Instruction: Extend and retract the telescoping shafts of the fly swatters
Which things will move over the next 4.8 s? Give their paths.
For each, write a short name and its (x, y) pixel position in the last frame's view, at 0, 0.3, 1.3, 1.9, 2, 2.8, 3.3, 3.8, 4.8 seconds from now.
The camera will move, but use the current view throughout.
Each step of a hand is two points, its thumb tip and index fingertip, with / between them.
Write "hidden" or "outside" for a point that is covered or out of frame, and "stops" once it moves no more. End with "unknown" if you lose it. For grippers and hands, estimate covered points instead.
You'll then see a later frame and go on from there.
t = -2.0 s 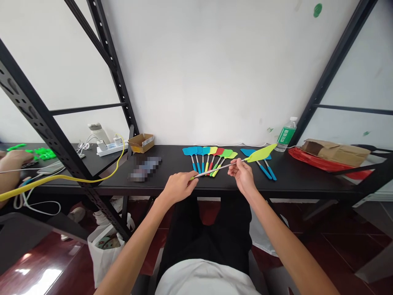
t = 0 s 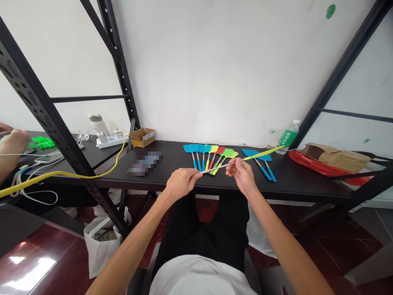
left hand: (200, 172)/(193, 183) (201, 174)/(195, 182) (199, 174)/(196, 179) (199, 172)/(198, 173) (199, 172)/(198, 174) (198, 172)/(196, 175) (200, 172)/(197, 178) (197, 174)/(194, 185) (197, 170)/(196, 172)

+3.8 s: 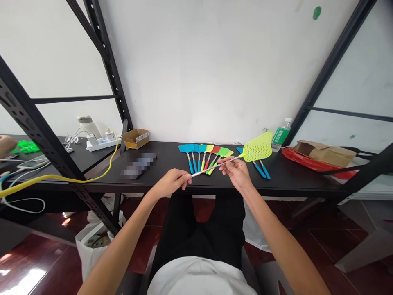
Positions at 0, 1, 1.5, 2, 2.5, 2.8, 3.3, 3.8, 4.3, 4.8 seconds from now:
yellow-green telescoping fly swatter: (222, 163) (223, 162) (226, 160) (225, 163) (226, 161) (225, 162) (223, 164) (228, 157) (230, 158) (220, 163)
left hand: (192, 174)/(190, 186) (193, 171)/(192, 172) (193, 173)/(190, 184) (196, 173)/(192, 185) (192, 170)/(191, 180) (192, 170)/(189, 179) (194, 171)/(191, 174) (184, 161)/(186, 175) (189, 164)/(186, 177) (185, 169)/(184, 173)
right hand: (226, 161)/(223, 161) (228, 157)/(227, 161) (228, 161)/(224, 156) (228, 159)/(227, 160) (227, 158)/(227, 162) (226, 158)/(226, 163) (225, 159)/(227, 165) (238, 153)/(238, 154) (241, 151)/(240, 153) (231, 158)/(231, 161)

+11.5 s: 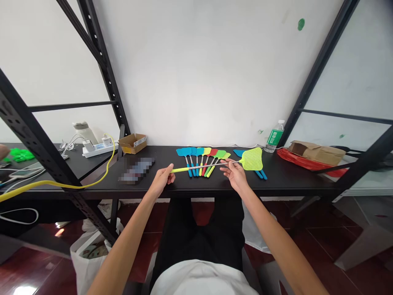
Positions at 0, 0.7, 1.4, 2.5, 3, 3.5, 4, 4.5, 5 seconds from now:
left hand: (173, 165)/(170, 178) (178, 169)/(174, 182) (176, 172)/(177, 176) (174, 167)/(167, 181) (175, 169)/(169, 183) (177, 170)/(173, 181) (178, 173)/(176, 177) (177, 172)/(176, 171) (178, 169)/(177, 182)

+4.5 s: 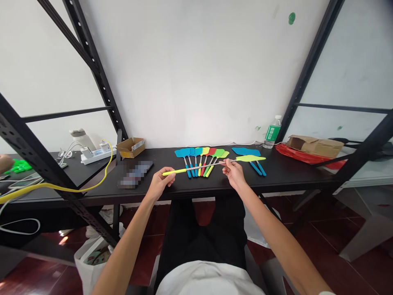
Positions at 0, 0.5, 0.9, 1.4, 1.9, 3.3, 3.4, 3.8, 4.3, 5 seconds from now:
yellow-green telescoping fly swatter: (214, 164) (216, 163) (213, 165) (214, 165) (215, 162) (215, 166) (214, 165) (215, 164) (222, 159) (215, 164)
left hand: (175, 173)/(174, 173) (176, 171)/(176, 183) (176, 172)/(176, 180) (177, 174)/(177, 176) (175, 171)/(176, 172) (178, 175)/(176, 176) (178, 176)/(176, 175) (177, 176)/(175, 174) (174, 170)/(177, 180) (177, 174)/(178, 175)
right hand: (226, 158)/(224, 161) (228, 159)/(227, 160) (225, 159)/(224, 161) (226, 156)/(225, 161) (228, 156)/(227, 160) (227, 157)/(227, 162) (227, 158)/(227, 162) (227, 156)/(228, 160) (230, 153)/(230, 154) (227, 156)/(227, 160)

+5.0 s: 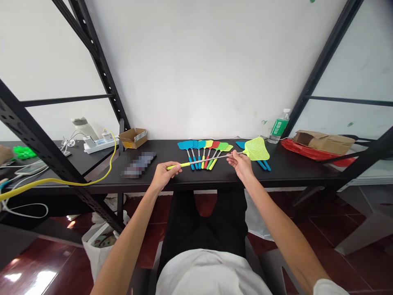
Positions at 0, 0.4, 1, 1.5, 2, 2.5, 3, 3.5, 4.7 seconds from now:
yellow-green telescoping fly swatter: (219, 157) (220, 157) (227, 153) (227, 154) (224, 156) (222, 158) (224, 154) stops
left hand: (181, 166)/(181, 167) (181, 168)/(181, 165) (177, 163)/(182, 166) (182, 166)/(184, 179) (184, 167)/(185, 175) (185, 168)/(184, 168) (178, 161)/(180, 170) (178, 161)/(181, 174) (184, 166)/(182, 179)
right hand: (232, 149)/(232, 153) (232, 149)/(232, 155) (237, 146)/(237, 147) (240, 147)/(239, 144) (236, 148)/(235, 151) (234, 150)/(235, 154) (237, 149)/(238, 150) (239, 149)/(242, 148) (237, 149)/(237, 151)

